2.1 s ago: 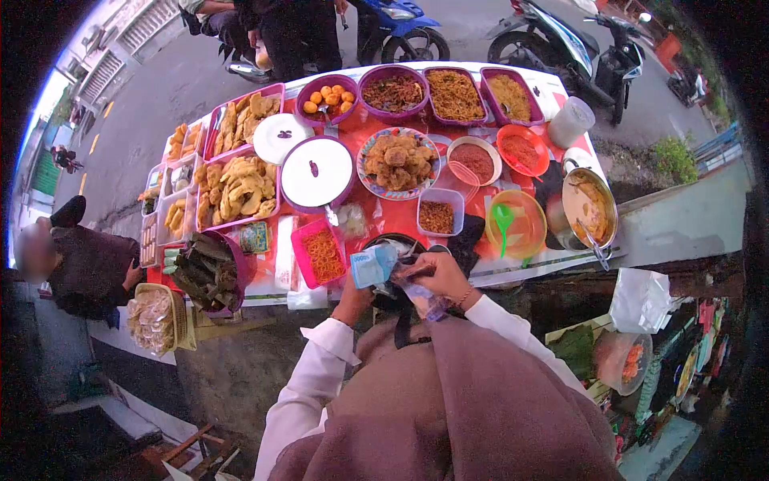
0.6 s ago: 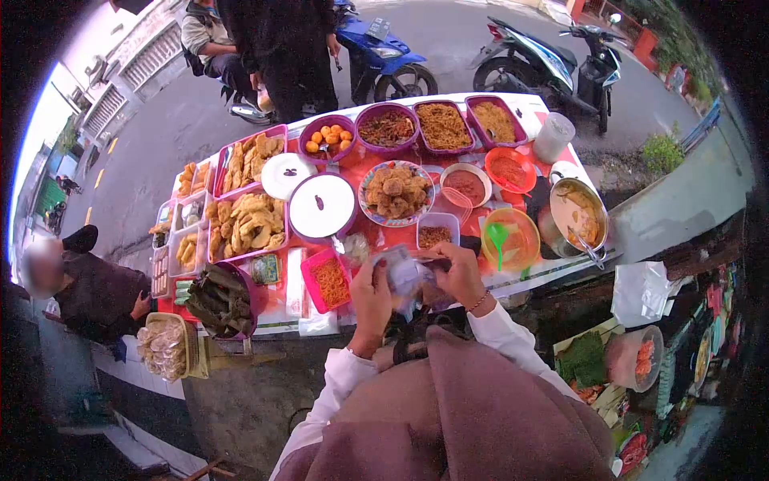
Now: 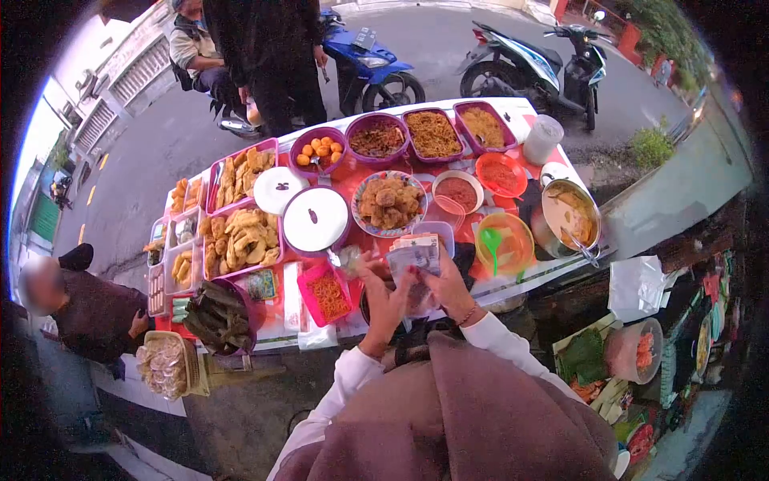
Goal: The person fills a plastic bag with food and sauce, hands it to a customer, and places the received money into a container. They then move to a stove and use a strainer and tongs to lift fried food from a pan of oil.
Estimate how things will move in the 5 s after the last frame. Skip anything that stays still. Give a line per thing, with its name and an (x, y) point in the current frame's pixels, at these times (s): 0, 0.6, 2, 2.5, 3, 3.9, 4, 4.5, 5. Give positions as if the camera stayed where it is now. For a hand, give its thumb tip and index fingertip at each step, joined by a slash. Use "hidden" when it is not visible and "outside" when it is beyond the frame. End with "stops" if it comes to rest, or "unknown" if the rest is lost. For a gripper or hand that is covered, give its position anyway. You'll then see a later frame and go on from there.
bunch of banknotes: (415, 257) (378, 270) (326, 258) (329, 246) (258, 148) (233, 104) (231, 103) hidden hidden
blue banknote: hidden hidden hidden hidden (394, 284) (394, 284) (394, 284) (394, 284) (386, 297)
left hand: (403, 267)/(389, 258) (391, 273)/(389, 264) (329, 253)/(329, 246) (307, 249)/(317, 245) (297, 264)/(309, 260) (306, 336)/(313, 332) (306, 335)/(313, 330) (333, 308)/(338, 304) (358, 320)/(360, 299)
right hand: (413, 273)/(420, 244) (403, 259)/(399, 255) (341, 237)/(338, 227) (318, 219)/(315, 213) (257, 136)/(254, 131) (233, 91)/(230, 87) (231, 89)/(228, 87) (258, 109)/(253, 109) (448, 282)/(455, 280)

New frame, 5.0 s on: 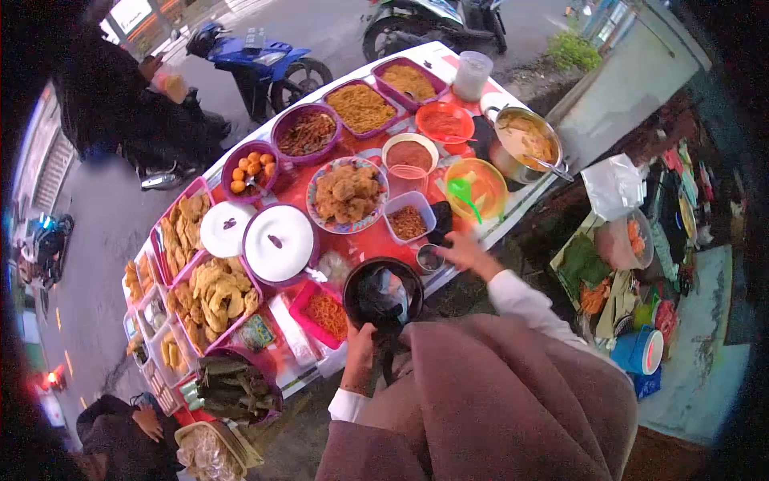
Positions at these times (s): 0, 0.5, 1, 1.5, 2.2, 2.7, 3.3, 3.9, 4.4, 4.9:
blue banknote: (389, 292) (548, 310) (627, 314) hidden hidden hidden hidden hidden hidden hidden
round black bowl: (383, 295) (458, 300) (603, 307) (628, 274) (637, 280) stops
small red tin can: (429, 257) (560, 288) (628, 319) (648, 284) (661, 299) hidden hidden hidden hidden hidden
left hand: (374, 328)/(364, 305) (484, 327)/(484, 295) (622, 321)/(622, 324) (645, 300)/(639, 291) (661, 302)/(656, 299) (700, 299)/(700, 293) (710, 266)/(709, 263) (707, 218)/(706, 217) (701, 215)/(699, 215) (705, 204)/(703, 203)
right hand: (441, 249)/(445, 245) (573, 292)/(561, 283) (659, 366)/(658, 360) (598, 438)/(595, 436) (661, 411)/(660, 410) (678, 344)/(677, 346) (692, 286)/(692, 288) (704, 200)/(704, 196) (689, 163)/(688, 160) (693, 160)/(692, 156)

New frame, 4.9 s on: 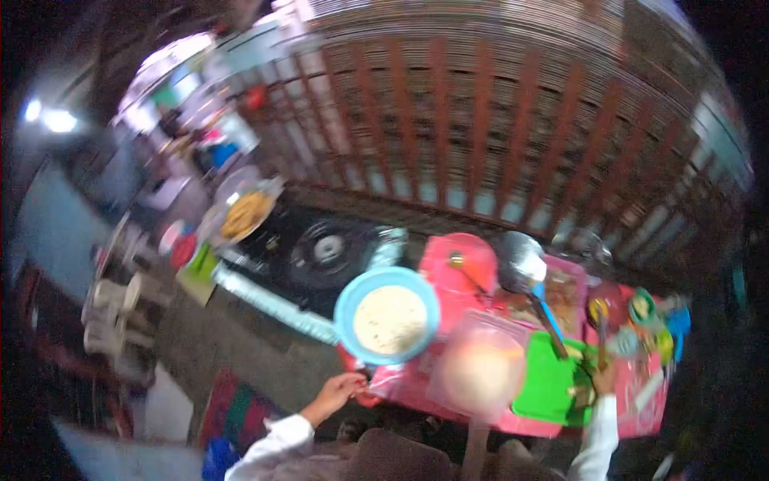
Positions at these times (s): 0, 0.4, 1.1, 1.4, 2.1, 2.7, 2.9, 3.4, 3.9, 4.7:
wire strainer with wooden handle: (591, 267) (390, 147) (260, 182) (262, 183) (255, 198) (250, 206) stops
left hand: (358, 382)/(364, 379) (325, 373)/(335, 368) (154, 329)/(158, 326) (165, 328)/(171, 326) (179, 300)/(189, 299) (185, 305)/(196, 304) (186, 306)/(197, 306) (187, 306)/(198, 305) (188, 301)/(200, 301) (213, 285)/(225, 287)
right hand: (595, 361)/(603, 351) (417, 305)/(427, 272) (257, 224)/(259, 210) (249, 233)/(255, 225) (236, 246)/(239, 247) (234, 245)/(237, 245) (236, 245)/(240, 246) (234, 243)/(238, 245) (234, 242)/(237, 243) (226, 248)/(230, 246)

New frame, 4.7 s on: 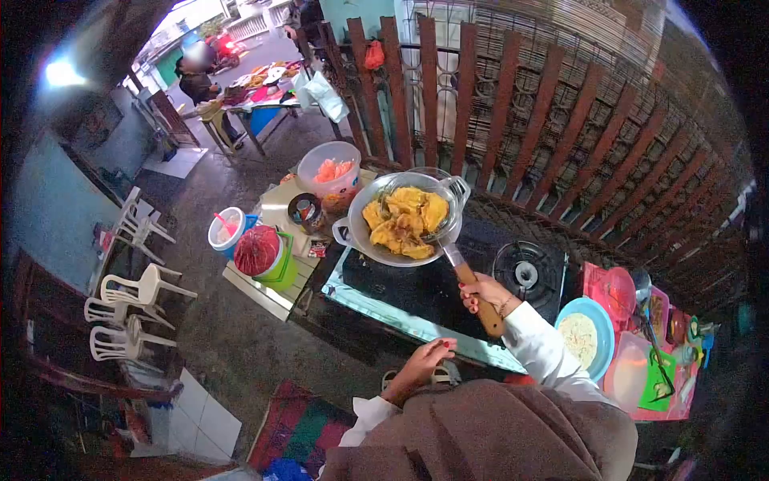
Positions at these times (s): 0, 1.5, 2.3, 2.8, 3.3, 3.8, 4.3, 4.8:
wire strainer with wooden handle: (423, 213) (389, 216) (433, 222) (439, 218) (444, 214) stops
metal tongs: hidden hidden hidden (658, 317) hidden hidden hidden (684, 306)
batch of golden fritters: (406, 220) (384, 217) (418, 220) (421, 219) stops
left hand: (444, 346)/(454, 344) (408, 342)/(418, 344) (419, 315)/(423, 322) unknown
right hand: (462, 290)/(464, 285) (398, 307)/(403, 302) (539, 318)/(535, 312) unknown

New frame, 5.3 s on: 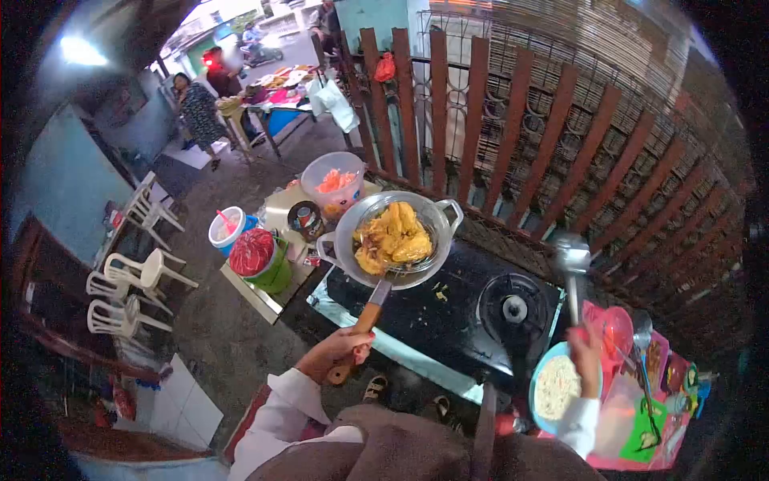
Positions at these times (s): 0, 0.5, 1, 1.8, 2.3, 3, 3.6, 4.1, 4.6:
wire strainer with wooden handle: (398, 240) (371, 243) (367, 240) (360, 242) (328, 201) (320, 204) (320, 203) (316, 201) (321, 219)
metal tongs: (573, 289) (358, 274) (350, 281) (365, 278) (397, 280) (369, 263) (381, 251) (377, 250) (408, 234)
batch of golden fritters: (392, 238) (367, 237) (361, 235) (356, 236) (324, 201) (315, 204) (317, 203) (312, 202) (318, 219)
left hand: (373, 334)/(371, 339) (353, 331)/(346, 338) (346, 333)/(341, 337) (333, 330)/(329, 335) (281, 307)/(279, 311) (279, 311)/(284, 310) (284, 308)/(281, 315) (283, 306)/(281, 313) (299, 317)/(296, 320)
right hand: (574, 335)/(574, 326) (398, 300)/(404, 286) (388, 297)/(403, 283) (411, 305)/(424, 294) (442, 306)/(457, 299) (415, 284)/(425, 282) (426, 264)/(439, 275) (411, 261)/(419, 265) (445, 264)/(456, 260)

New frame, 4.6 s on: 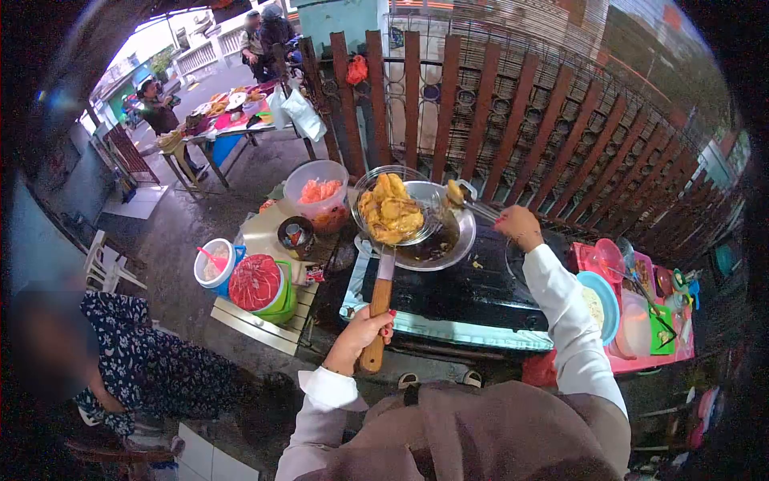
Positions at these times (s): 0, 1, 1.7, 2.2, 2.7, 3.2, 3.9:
wire strainer with wooden handle: (394, 208) (399, 185) (391, 194) (401, 209) (406, 200) (398, 190) (390, 200)
metal tongs: (476, 206) (443, 240) (445, 234) (449, 201) (476, 219) (439, 236) (471, 198)
batch of golden fritters: (390, 209) (397, 185) (388, 194) (401, 207) (404, 200) (397, 191) (390, 200)
left hand: (396, 314)/(390, 319) (385, 294)/(381, 304) (384, 296)/(380, 306) (400, 302)/(395, 311) (399, 298)/(394, 308) (389, 298)/(389, 298) (395, 299)/(390, 307)
right hand: (497, 228)/(501, 223) (471, 244)/(482, 249) (470, 246)/(479, 249) (480, 220)/(486, 217) (494, 235)/(507, 230) (461, 244)/(467, 238) (497, 224)/(501, 220)

